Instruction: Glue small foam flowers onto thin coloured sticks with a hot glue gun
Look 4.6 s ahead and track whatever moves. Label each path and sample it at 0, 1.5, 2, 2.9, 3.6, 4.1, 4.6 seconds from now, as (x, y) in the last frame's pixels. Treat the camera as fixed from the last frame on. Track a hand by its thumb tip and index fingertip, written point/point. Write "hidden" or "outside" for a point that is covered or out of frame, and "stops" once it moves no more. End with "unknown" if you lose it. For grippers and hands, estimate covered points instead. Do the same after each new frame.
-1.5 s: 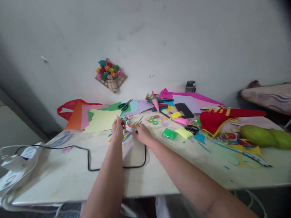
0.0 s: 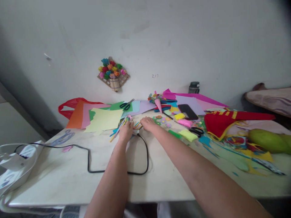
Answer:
thin yellow stick: hidden (142, 124) (141, 136) (139, 144) (139, 143) (128, 132) (123, 124)
left hand: (133, 123)/(133, 126) (149, 124)/(148, 124) (148, 126)/(150, 128) (149, 124)/(150, 126) (148, 124)/(147, 126) (128, 117)/(129, 118) (124, 116)/(124, 118)
right hand: (144, 124)/(141, 124) (154, 117)/(149, 116) (150, 118)/(146, 114) (147, 121)/(146, 122) (147, 121)/(146, 123) (140, 127)/(139, 126) (134, 130)/(131, 130)

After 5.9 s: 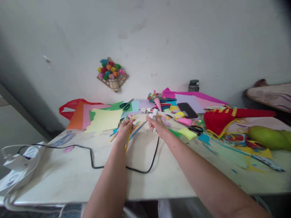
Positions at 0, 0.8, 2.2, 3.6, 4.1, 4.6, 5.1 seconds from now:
white hot glue gun: (151, 113) (150, 114) (149, 115) (149, 114) (140, 121) (136, 122) (140, 126)
left hand: (135, 120)/(135, 121) (136, 121)/(138, 122) (136, 121)/(137, 122) (135, 121)/(136, 122) (127, 118)/(128, 119) (131, 118)/(131, 118) (136, 120)/(137, 121)
right hand: (147, 117)/(149, 121) (148, 117)/(150, 124) (147, 119)/(152, 124) (147, 120)/(152, 124) (145, 125)/(144, 122) (136, 128)/(136, 125) (151, 120)/(151, 121)

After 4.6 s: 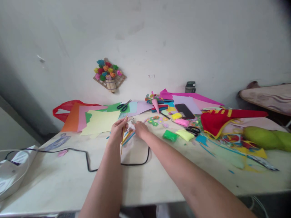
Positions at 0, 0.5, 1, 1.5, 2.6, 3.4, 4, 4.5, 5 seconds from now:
thin yellow stick: (123, 135) (127, 137) (132, 137) (133, 137) (136, 137) (137, 137) (137, 137) (137, 137) (142, 129)
small green foam flower: hidden (151, 121) (151, 121) (151, 121) (145, 118) (145, 119) (145, 119) (146, 119) (148, 120)
left hand: (128, 120)/(128, 119) (134, 122)/(134, 123) (139, 125)/(141, 125) (140, 124)/(141, 125) (143, 124)/(142, 127) (144, 124)/(143, 127) stops
right hand: (134, 130)/(134, 127) (149, 122)/(148, 122) (160, 123)/(157, 124) (158, 122)/(158, 124) (149, 120)/(147, 121) (149, 120)/(148, 121) (149, 120)/(148, 121) (149, 120)/(148, 121) (151, 120)/(148, 117)

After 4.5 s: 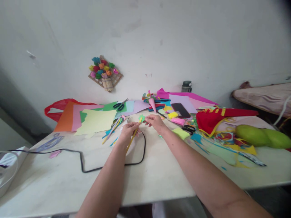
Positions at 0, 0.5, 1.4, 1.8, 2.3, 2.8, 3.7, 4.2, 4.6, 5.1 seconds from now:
thin yellow stick: (133, 137) (139, 128) (138, 129) (138, 129) (139, 129) (139, 129) stops

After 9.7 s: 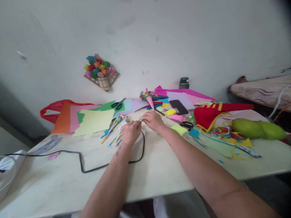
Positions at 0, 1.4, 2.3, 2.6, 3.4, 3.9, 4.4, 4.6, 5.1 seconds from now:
thin yellow stick: hidden (137, 129) (133, 137) (135, 139) (135, 139) (130, 136) stops
small green foam flower: hidden (141, 118) (142, 118) (143, 119) (141, 117) (137, 114) (133, 113) (132, 113) (130, 114)
left hand: (140, 123)/(139, 124) (141, 122)/(140, 125) (142, 122)/(141, 126) (144, 124)/(142, 127) (141, 123)/(140, 125) (137, 121)/(135, 121) (135, 121)/(133, 122) (134, 120)/(133, 120) (132, 120)/(131, 119)
right hand: (142, 120)/(141, 120) (147, 114)/(145, 115) (141, 119)/(143, 121) (142, 119)/(145, 122) (149, 108)/(145, 110) (147, 112)/(147, 117) (140, 118)/(141, 122) (142, 116)/(143, 122) (138, 120)/(142, 125)

